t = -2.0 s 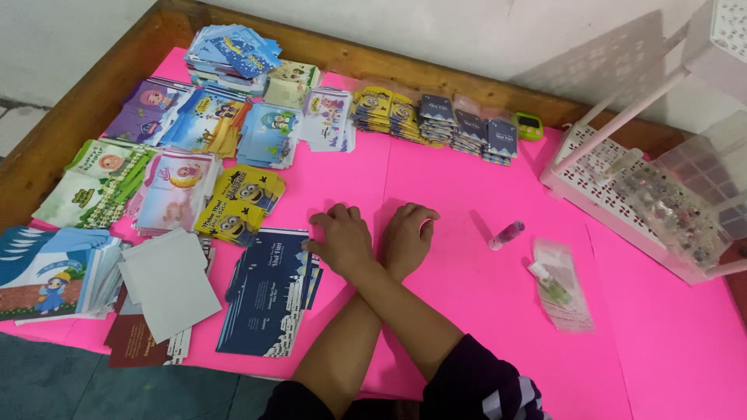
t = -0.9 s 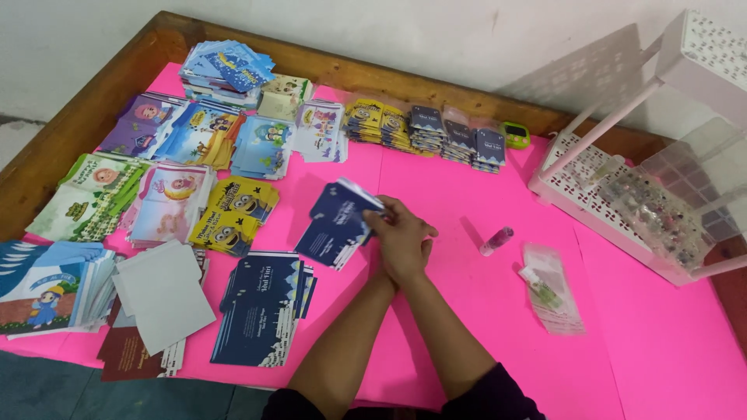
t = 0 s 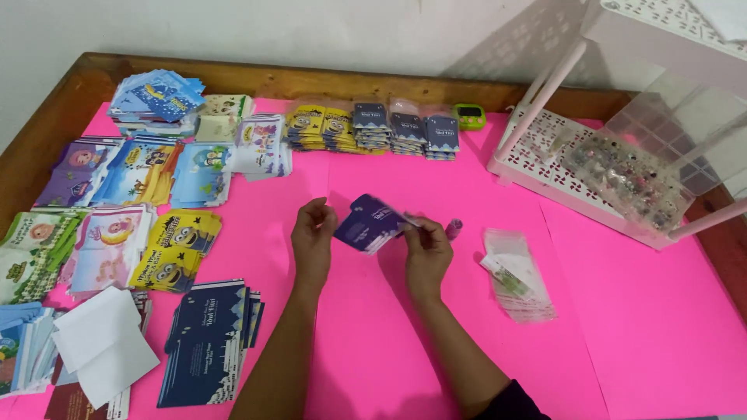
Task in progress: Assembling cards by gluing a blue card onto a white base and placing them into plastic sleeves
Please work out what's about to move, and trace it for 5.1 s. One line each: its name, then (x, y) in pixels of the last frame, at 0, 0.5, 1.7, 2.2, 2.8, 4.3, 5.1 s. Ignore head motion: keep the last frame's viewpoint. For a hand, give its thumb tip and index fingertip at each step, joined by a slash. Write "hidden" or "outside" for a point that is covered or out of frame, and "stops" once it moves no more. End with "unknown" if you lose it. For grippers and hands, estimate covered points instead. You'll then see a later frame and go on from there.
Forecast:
navy blue printed envelope card: (373, 224) (354, 226) (368, 243) stops
purple glue stick: (452, 231) (452, 231) (414, 230) (406, 231) (401, 235) (390, 255) (369, 272)
left hand: (334, 214)/(324, 200) (331, 215)/(330, 201) (352, 230)/(357, 221) stops
right hand: (405, 224)/(411, 221) (387, 251)/(377, 250) (416, 239)/(420, 221) (403, 238)/(410, 216) (401, 243)/(403, 220) (383, 268)/(391, 246) (367, 286)/(362, 264)

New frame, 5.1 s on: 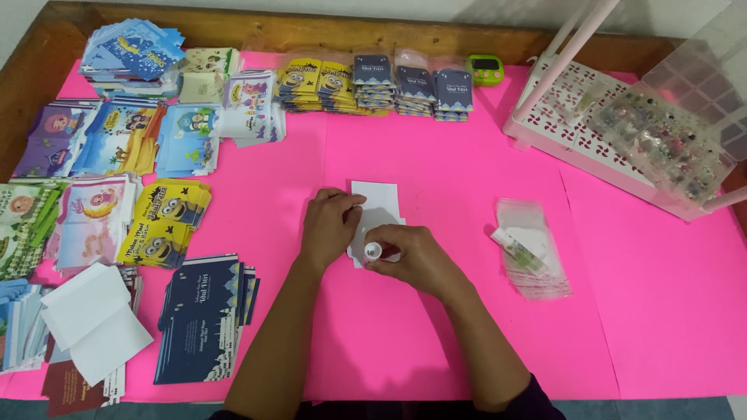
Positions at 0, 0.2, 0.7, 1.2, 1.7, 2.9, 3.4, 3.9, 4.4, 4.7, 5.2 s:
purple glue stick: (372, 253) (385, 248) (407, 244) (441, 215) (450, 208) (456, 213) stops
left hand: (355, 209)/(362, 201) (355, 207)/(362, 199) (355, 210)/(362, 200) (385, 234)/(386, 212) (392, 273)/(395, 236) (371, 251)/(369, 247) (373, 250)/(369, 242) (364, 252)/(355, 199) (352, 238)/(347, 195) (341, 217)/(341, 195) (355, 225)/(356, 214)
right hand: (370, 268)/(365, 245) (385, 262)/(379, 242) (407, 261)/(402, 239) (432, 235)/(442, 218) (439, 233)/(449, 206) (392, 256)/(397, 253) (388, 256)/(395, 252) (393, 256)/(398, 248) (391, 258)/(397, 252) (397, 239)/(389, 230) (388, 253)/(382, 230)

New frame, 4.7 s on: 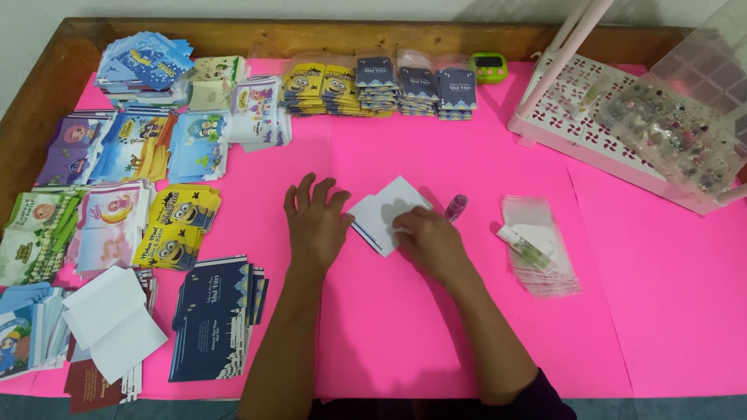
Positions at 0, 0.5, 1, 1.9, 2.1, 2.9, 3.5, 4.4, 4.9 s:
left hand: (346, 217)/(345, 196) (360, 225)/(361, 215) (366, 243)/(367, 230) (359, 218)/(366, 214) (361, 232)/(367, 225) (359, 229)/(355, 232) (359, 228)/(359, 230) (364, 226)/(360, 215) (357, 221)/(359, 214)
right hand: (402, 238)/(394, 229) (393, 252)/(386, 230) (387, 237)/(384, 225) (387, 229)/(384, 223) (389, 232)/(385, 233) (396, 227)/(396, 226) stops

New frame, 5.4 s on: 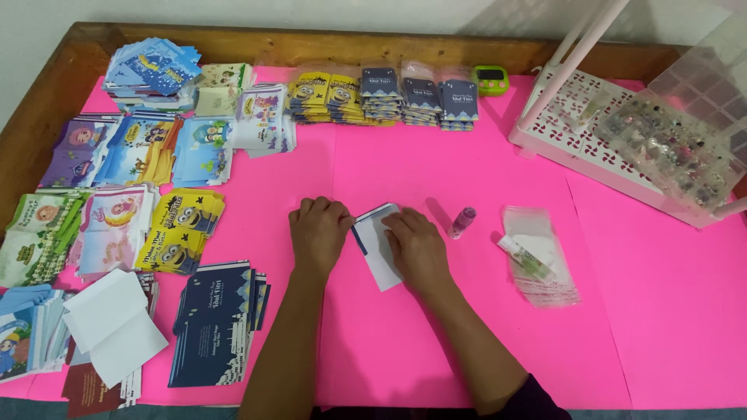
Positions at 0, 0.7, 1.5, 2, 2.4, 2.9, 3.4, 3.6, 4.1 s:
navy blue printed envelope card: (382, 246) (383, 261) (387, 251) (392, 240) (391, 223) (387, 216) (387, 224) (391, 226) (390, 206)
left hand: (347, 219)/(344, 220) (356, 230)/(358, 227) (342, 221)/(355, 202) (358, 256)/(370, 234) (371, 232)/(358, 232) (369, 217)/(358, 213) (362, 212)/(364, 207) (365, 221)/(365, 215) (358, 214)/(358, 211)
right hand: (389, 232)/(384, 223) (376, 248)/(374, 229) (400, 220)/(390, 210) (413, 213)/(406, 202) (404, 207)/(400, 203) (403, 211)/(407, 193) (393, 222)/(411, 192) (395, 219)/(416, 192) (395, 214)/(403, 212)

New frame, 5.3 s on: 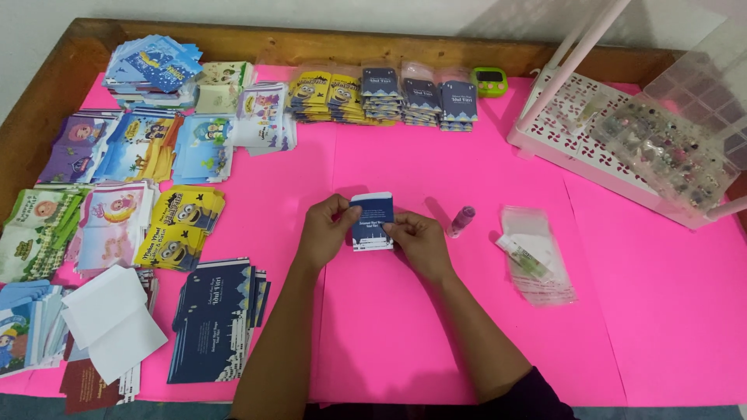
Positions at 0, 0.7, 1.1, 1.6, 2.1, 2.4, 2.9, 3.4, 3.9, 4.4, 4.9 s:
navy blue printed envelope card: (372, 222) (367, 214) (367, 221) (372, 215) (372, 242) stops
clear plastic sleeve: hidden hidden hidden hidden hidden hidden hidden hidden hidden (534, 256) (556, 252)
left hand: (358, 208)/(356, 219) (352, 203)/(349, 210) (348, 198)/(341, 179) (356, 210)/(340, 176) (367, 230)/(366, 184) (368, 237)/(351, 177) (376, 270)/(369, 203) (385, 267)/(366, 203) (382, 270)/(365, 205) stops
right hand: (376, 226)/(374, 221) (368, 246)/(384, 204) (374, 231)/(379, 221) (396, 220)/(397, 221) (379, 242)/(373, 227) (379, 243)/(374, 225) (379, 245)/(375, 227) (379, 247)/(377, 224) (391, 285)/(383, 222) (520, 238)/(543, 227) (566, 219)/(571, 216)

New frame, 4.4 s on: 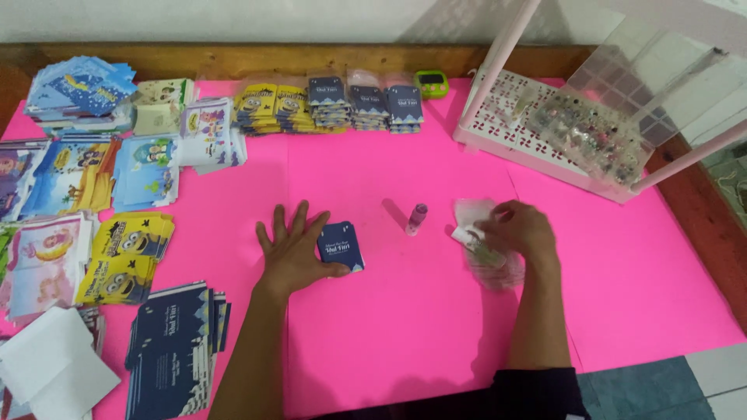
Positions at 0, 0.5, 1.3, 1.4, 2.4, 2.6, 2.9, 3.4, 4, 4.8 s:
navy blue printed envelope card: (340, 249) (340, 248) (341, 237) (340, 236) (337, 230) (337, 230) (338, 236) (330, 235) (315, 229) (346, 248)
clear plastic sleeve: (490, 243) (509, 236) (424, 223) (394, 238) (371, 287) (373, 291) (378, 266) (378, 269) (368, 252) (372, 260)
left hand: (350, 272)/(326, 214) (350, 271)/(327, 215) (349, 243)/(330, 202) (351, 241)/(338, 208) (355, 258)/(356, 216) (363, 256)/(356, 212) (342, 233)/(328, 201) (334, 236)/(316, 200) (314, 227)/(269, 184) (353, 241)/(354, 236)
right hand: (475, 227)/(495, 214) (514, 205)/(518, 202) (435, 216)/(444, 208) (422, 221)/(431, 217) (361, 267)/(366, 231) (361, 273)/(358, 246) (366, 263)/(369, 237) (368, 267)/(371, 234) (367, 263)/(379, 224) (369, 259)/(382, 217)

